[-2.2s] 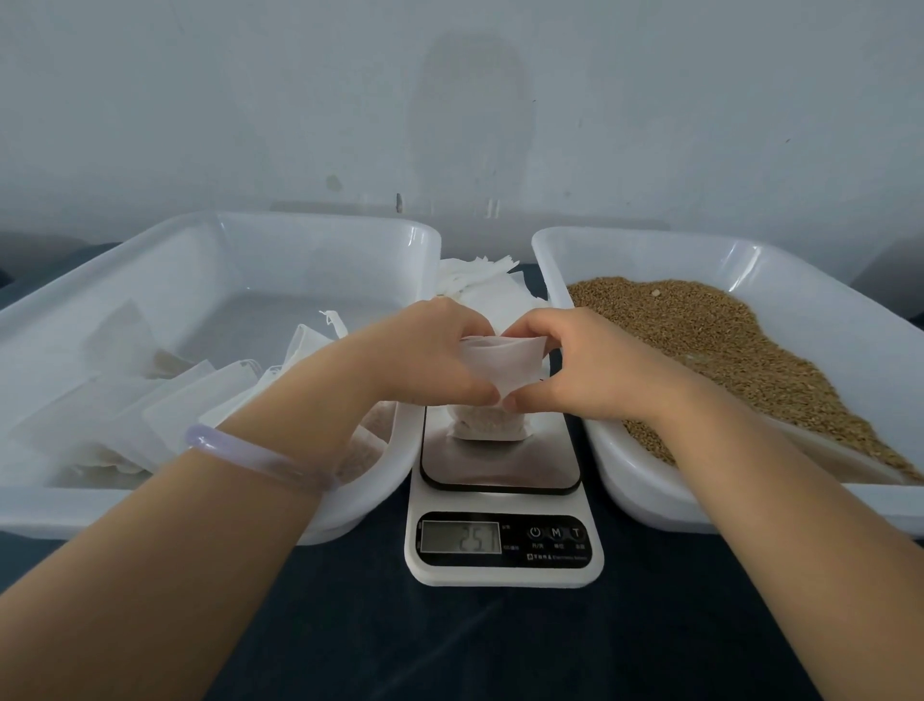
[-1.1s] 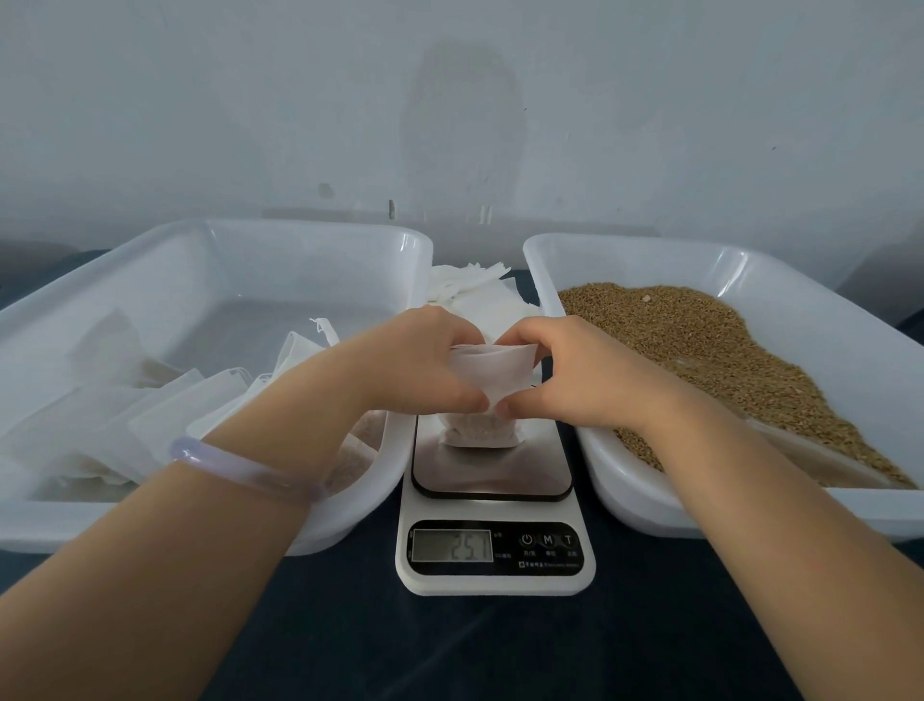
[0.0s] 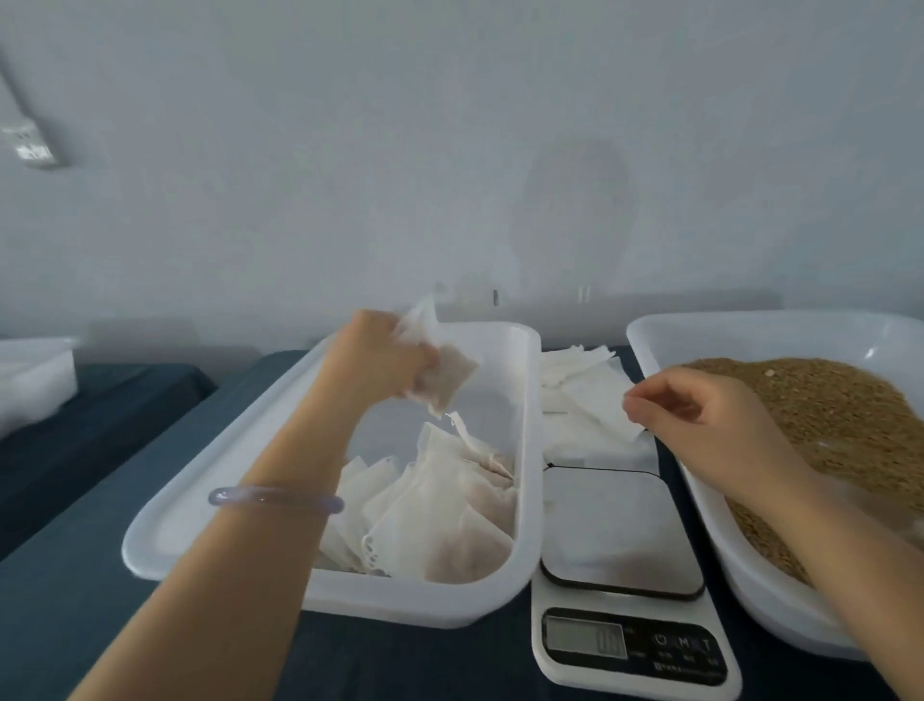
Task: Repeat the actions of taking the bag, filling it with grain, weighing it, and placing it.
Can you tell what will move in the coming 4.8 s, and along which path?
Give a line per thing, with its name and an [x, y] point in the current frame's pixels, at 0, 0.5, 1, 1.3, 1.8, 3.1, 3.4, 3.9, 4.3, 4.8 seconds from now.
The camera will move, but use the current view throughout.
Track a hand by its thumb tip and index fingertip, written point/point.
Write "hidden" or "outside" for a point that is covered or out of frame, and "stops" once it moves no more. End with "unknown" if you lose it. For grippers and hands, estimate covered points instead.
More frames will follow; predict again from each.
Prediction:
white drawstring filter bag: [435, 358] [474, 455] [458, 436] stops
white drawstring filter bag: [602, 396] [602, 396] [602, 396] [602, 396] hidden [649, 401] [617, 397] [611, 391] [623, 393] [632, 411]
left hand: [428, 353]/[420, 364] [466, 455]/[442, 439] [501, 471]/[486, 452] [590, 415]/[590, 420] [590, 426]/[602, 430] [595, 384]/[594, 396] [595, 387]/[596, 382] [588, 370]/[573, 399] [595, 371]/[567, 398] [638, 408]/[612, 430]
right hand: [624, 401]/[623, 406] [622, 417]/[618, 424] [617, 425]/[614, 433] [615, 415]/[604, 408] [593, 396]/[595, 406] [708, 335]/[636, 374] [668, 407]/[665, 390] [670, 395]/[663, 395] [668, 395]/[666, 381] [667, 396]/[666, 367]

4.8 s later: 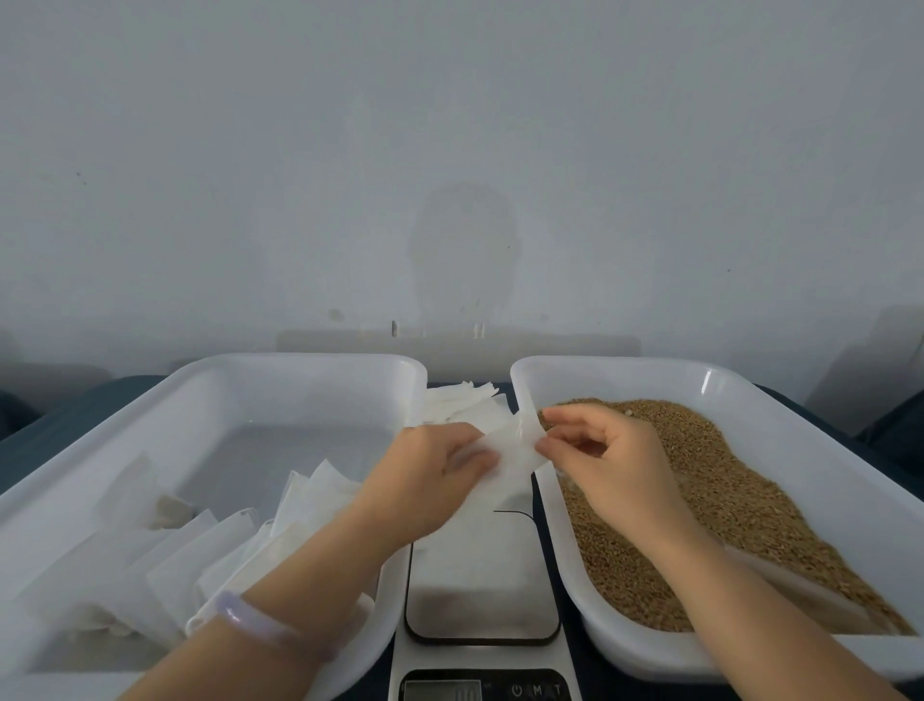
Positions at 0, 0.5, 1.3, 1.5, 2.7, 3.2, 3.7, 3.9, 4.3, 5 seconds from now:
white drawstring filter bag: [504, 454] [505, 454] [529, 475] [510, 466] [499, 463] [517, 450] [505, 483] [512, 485] [512, 497] [493, 476]
clear plastic scoop: [780, 580] [780, 580] [780, 580] [780, 580] [780, 580] [780, 580] [780, 580] [780, 580] [780, 580] [669, 512]
left hand: [506, 453]/[480, 476] [488, 466]/[483, 458] [542, 530]/[526, 398] [495, 494]/[502, 432] [513, 509]/[510, 453] [474, 464]/[500, 416] [544, 563]/[545, 443] [530, 554]/[529, 494] [524, 549]/[515, 525] [538, 505]/[527, 460]
right hand: [533, 441]/[533, 412] [533, 436]/[530, 468] [526, 437]/[558, 513] [527, 432]/[550, 501] [537, 464]/[538, 482] [551, 445]/[550, 468] [526, 469]/[536, 509] [538, 457]/[535, 504] [554, 443]/[531, 475] [708, 547]/[712, 519]

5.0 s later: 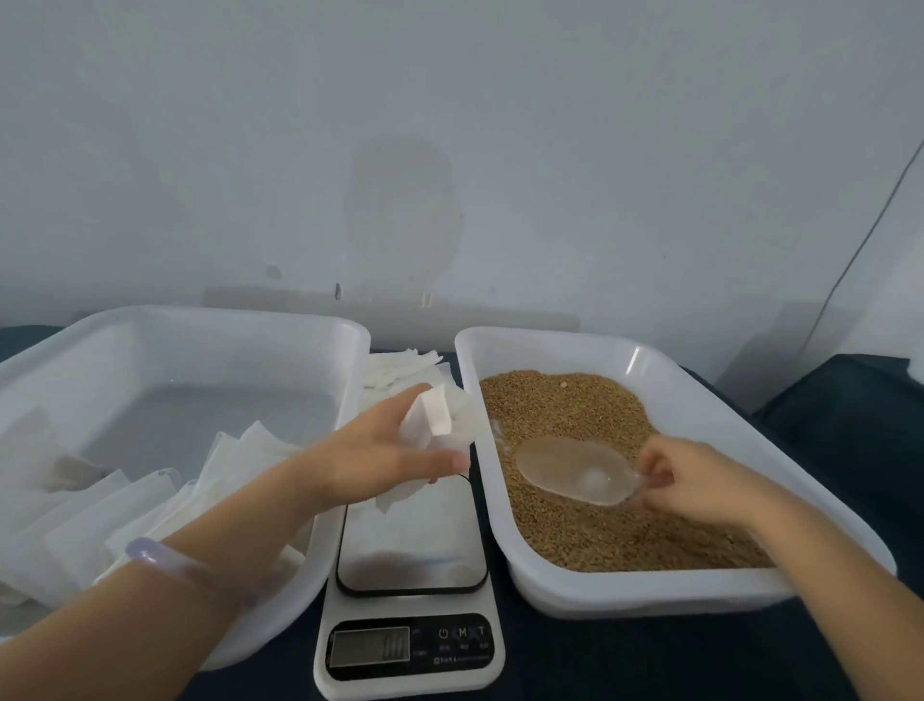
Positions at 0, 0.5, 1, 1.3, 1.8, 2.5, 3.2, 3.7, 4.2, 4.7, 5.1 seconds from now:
white drawstring filter bag: [432, 435] [433, 437] [435, 438] [432, 438] [431, 438] [557, 434] [564, 442] [578, 475] [578, 482] stops
clear plastic scoop: [592, 473] [589, 509] [611, 538] [614, 515] [611, 498] [638, 459] [692, 436] [690, 447] [682, 447] [663, 433] [658, 422]
left hand: [474, 463]/[465, 422] [468, 457]/[461, 425] [472, 455]/[471, 415] [470, 455]/[468, 416] [480, 466]/[465, 428] [595, 442]/[563, 423] [595, 454]/[562, 421] [610, 495]/[591, 438] [623, 509]/[587, 455] [617, 499]/[563, 457] [613, 486]/[564, 436]
right hand: [623, 504]/[629, 480] [618, 524]/[611, 499] [646, 561]/[635, 538] [654, 527]/[623, 491] [652, 518]/[636, 482] [658, 478]/[652, 449] [743, 456]/[731, 424] [735, 452]/[717, 420] [718, 442]/[698, 413] [687, 404]/[662, 381] [681, 390]/[655, 364]

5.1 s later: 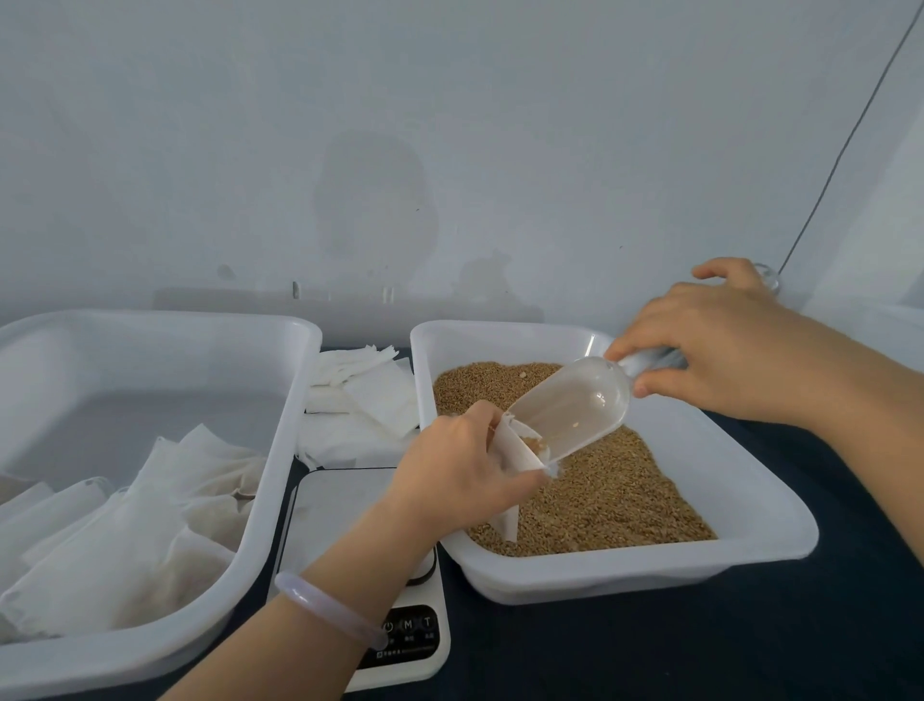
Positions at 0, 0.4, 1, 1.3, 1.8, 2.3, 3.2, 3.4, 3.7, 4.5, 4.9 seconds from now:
white drawstring filter bag: [515, 471] [514, 475] [502, 492] [503, 497] [506, 502] [503, 502] [500, 497] [502, 480] [524, 433] [529, 429] [505, 385]
clear plastic scoop: [585, 405] [581, 410] [616, 493] [618, 473] [595, 420] [589, 416] [594, 505] [580, 504] [537, 505] stops
left hand: [552, 470]/[509, 424] [542, 477]/[498, 443] [517, 475]/[504, 460] [516, 458]/[516, 469] [523, 461]/[525, 464] [522, 461]/[523, 461] [509, 448]/[512, 454] [518, 423]/[526, 425] [533, 362]/[538, 366] [433, 332]/[433, 344] [534, 420]/[513, 387]
right hand: [613, 372]/[589, 349] [613, 380]/[591, 360] [634, 487]/[624, 467] [658, 483]/[643, 456] [637, 413]/[619, 381] [631, 404]/[614, 374] [632, 508]/[622, 482] [584, 495]/[572, 446] [537, 400]/[489, 413] [510, 469]/[513, 460] [485, 409]/[460, 391]

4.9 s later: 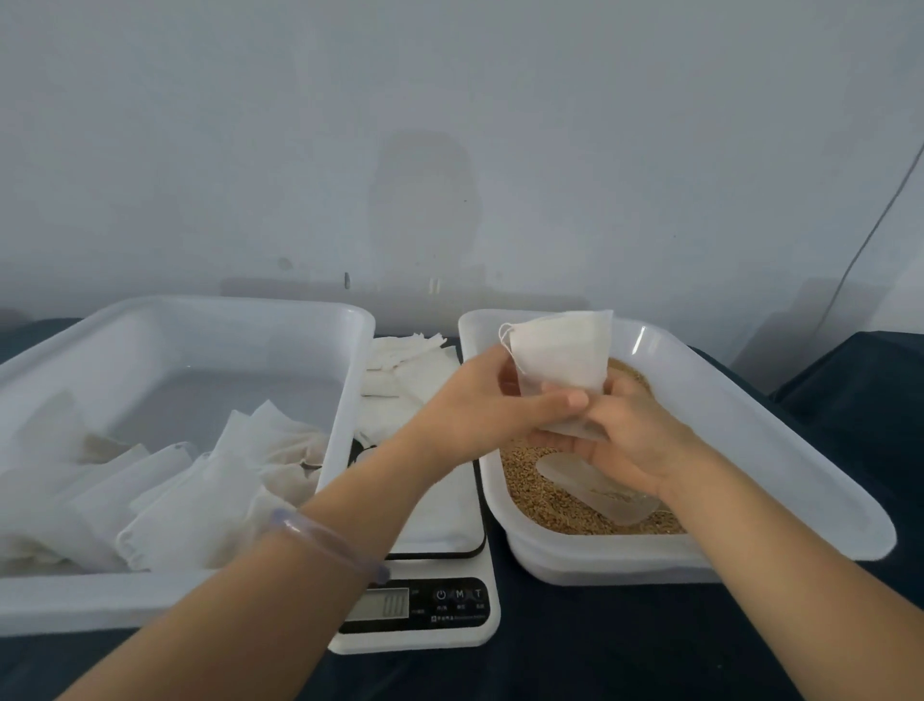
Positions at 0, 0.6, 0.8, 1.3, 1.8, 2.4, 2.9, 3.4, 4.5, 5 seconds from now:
white drawstring filter bag: [560, 369] [401, 424] [413, 452] [416, 461] [416, 460] [415, 459] [415, 460] [416, 459] [424, 426] [406, 425]
left hand: [590, 403]/[567, 372] [395, 406]/[353, 419] [401, 451]/[390, 446] [405, 463]/[390, 461] [408, 461]/[401, 451] [408, 455]/[402, 448] [411, 454]/[401, 453] [403, 452]/[401, 453] [436, 397]/[404, 413] [447, 366]/[464, 409]
right hand: [541, 391]/[515, 374] [420, 429]/[454, 433] [423, 451]/[442, 453] [417, 461]/[439, 466] [410, 480]/[429, 459] [415, 471]/[440, 456] [412, 472]/[442, 457] [413, 473]/[440, 458] [411, 427]/[431, 373] [408, 409]/[434, 414]

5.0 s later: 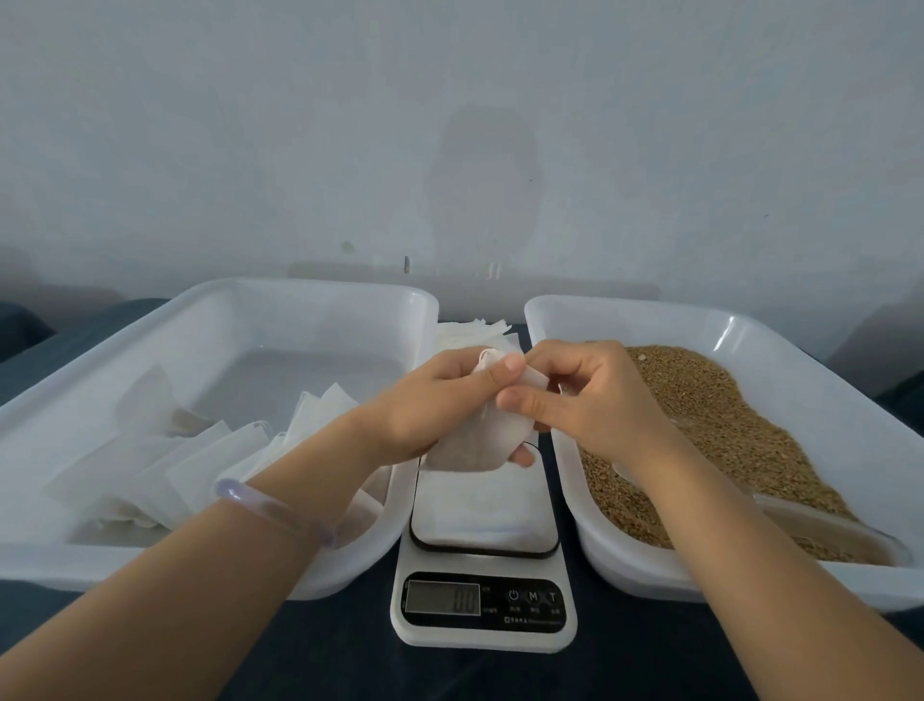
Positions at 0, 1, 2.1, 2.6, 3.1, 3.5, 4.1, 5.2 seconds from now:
white drawstring filter bag: [487, 415] [508, 383] [509, 387] [510, 389] [510, 391] [530, 376] [650, 396] [642, 397]
clear plastic scoop: [808, 523] [711, 495] [666, 464] [726, 463] [747, 474] [753, 458] [856, 376] [804, 343]
left hand: [533, 354]/[549, 400] [529, 457]/[518, 440] [531, 451]/[517, 439] [532, 453]/[518, 441] [530, 455]/[517, 439] [565, 442]/[565, 393] [631, 419]/[628, 394] [638, 419]/[626, 389]
right hand: [490, 398]/[514, 404] [788, 538]/[762, 493] [736, 480]/[711, 461] [803, 449]/[762, 431] [830, 467]/[789, 443] [817, 472]/[792, 436] outside/[897, 361] [882, 314]/[843, 281]

